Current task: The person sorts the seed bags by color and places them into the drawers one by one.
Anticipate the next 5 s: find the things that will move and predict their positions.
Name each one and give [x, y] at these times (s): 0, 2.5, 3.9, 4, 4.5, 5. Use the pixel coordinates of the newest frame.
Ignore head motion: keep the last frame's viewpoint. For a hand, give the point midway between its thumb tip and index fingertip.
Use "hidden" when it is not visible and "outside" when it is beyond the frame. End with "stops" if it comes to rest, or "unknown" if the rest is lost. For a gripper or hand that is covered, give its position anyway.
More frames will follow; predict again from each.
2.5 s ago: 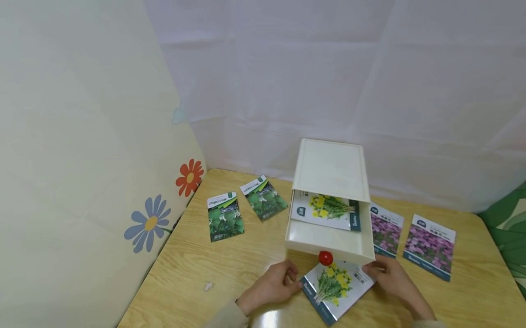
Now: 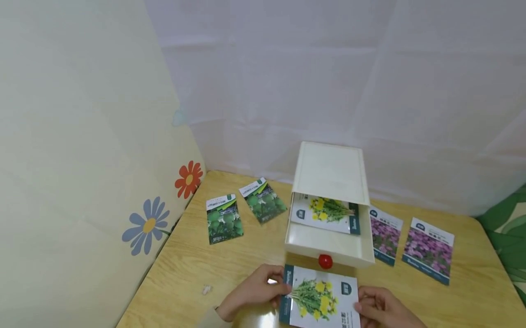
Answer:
yellow dandelion seed packet: [320, 299] [323, 289] [329, 259] [329, 259] [329, 242] [330, 235]
left hand: [292, 295] [289, 281] [290, 262] [290, 260] [291, 246] [293, 235]
right hand: [358, 310] [370, 299] [375, 269] [375, 268] [374, 267] [372, 264]

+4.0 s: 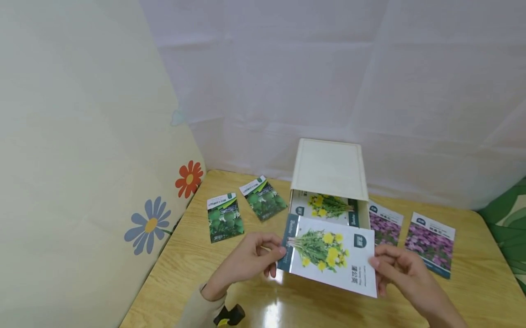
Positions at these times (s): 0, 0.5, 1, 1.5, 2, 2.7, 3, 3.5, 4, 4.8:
yellow dandelion seed packet: [328, 253] [329, 237] [328, 234] [328, 227] [329, 222] [328, 220] [330, 220] [331, 218] [327, 221] [327, 221]
left hand: [289, 256] [290, 242] [292, 231] [295, 230] [296, 228] [294, 227] [295, 225] [294, 228] [294, 226] [291, 209]
right hand: [374, 262] [373, 261] [371, 258] [371, 247] [371, 245] [369, 240] [370, 240] [372, 237] [375, 238] [378, 248]

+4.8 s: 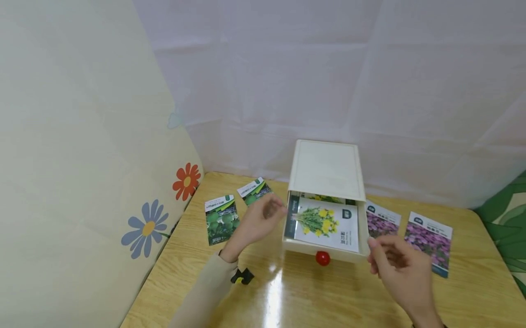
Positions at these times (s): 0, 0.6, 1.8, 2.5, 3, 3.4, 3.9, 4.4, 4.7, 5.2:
white drawer with red knob: [326, 239] [326, 239] [325, 238] [325, 234] [324, 232] [324, 229] [324, 224] [325, 220] [326, 218] [326, 215]
left hand: [289, 210] [289, 192] [297, 183] stops
right hand: [375, 247] [353, 257] [321, 264] [321, 260] [320, 255] [320, 250] [320, 243] [320, 234] [321, 230] [320, 228]

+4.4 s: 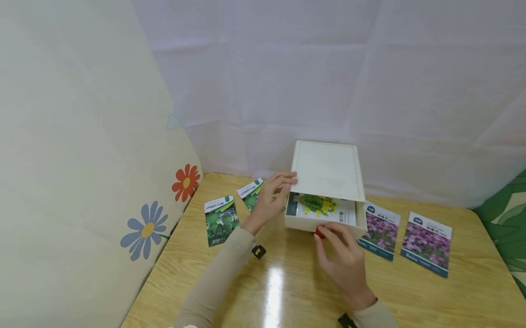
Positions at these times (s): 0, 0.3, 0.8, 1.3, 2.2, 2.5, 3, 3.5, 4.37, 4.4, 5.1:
white drawer with red knob: [325, 220] [326, 219] [325, 216] [325, 213] [325, 208] [325, 208] [324, 207] stops
right hand: [320, 235] [321, 231] [320, 229] [321, 222] [321, 216] [321, 215] [320, 214] [321, 211] stops

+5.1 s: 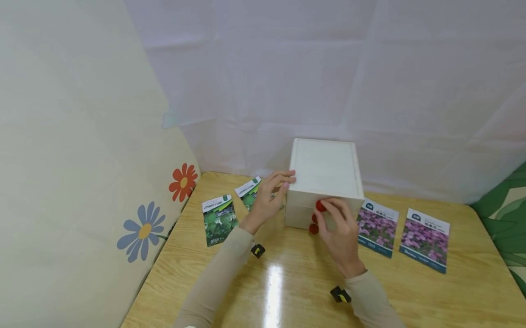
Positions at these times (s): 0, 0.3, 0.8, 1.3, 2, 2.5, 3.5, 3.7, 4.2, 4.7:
white drawer with red knob: [312, 214] [312, 214] [312, 214] [320, 215] [320, 218] [319, 218] [319, 221] [319, 222] [319, 225] [319, 227]
right hand: [322, 207] [325, 209] [325, 217] [317, 220] [318, 222] [318, 223] [317, 231] [318, 233] [316, 239] [316, 243]

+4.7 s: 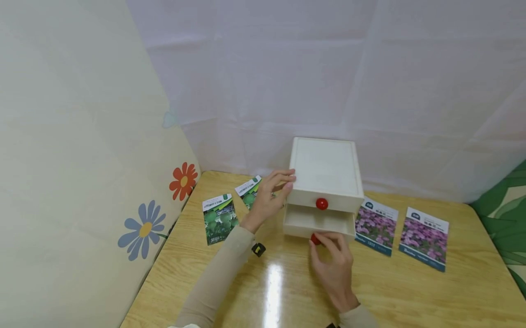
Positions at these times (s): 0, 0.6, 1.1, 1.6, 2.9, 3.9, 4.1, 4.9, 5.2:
left hand: [296, 183] [296, 183] [296, 183] [296, 183] [296, 183] [282, 183] [273, 185] [240, 192] [228, 195]
right hand: [316, 241] [317, 249] [318, 253] [317, 259] [318, 264] [274, 274] [266, 274] [253, 254] [252, 248]

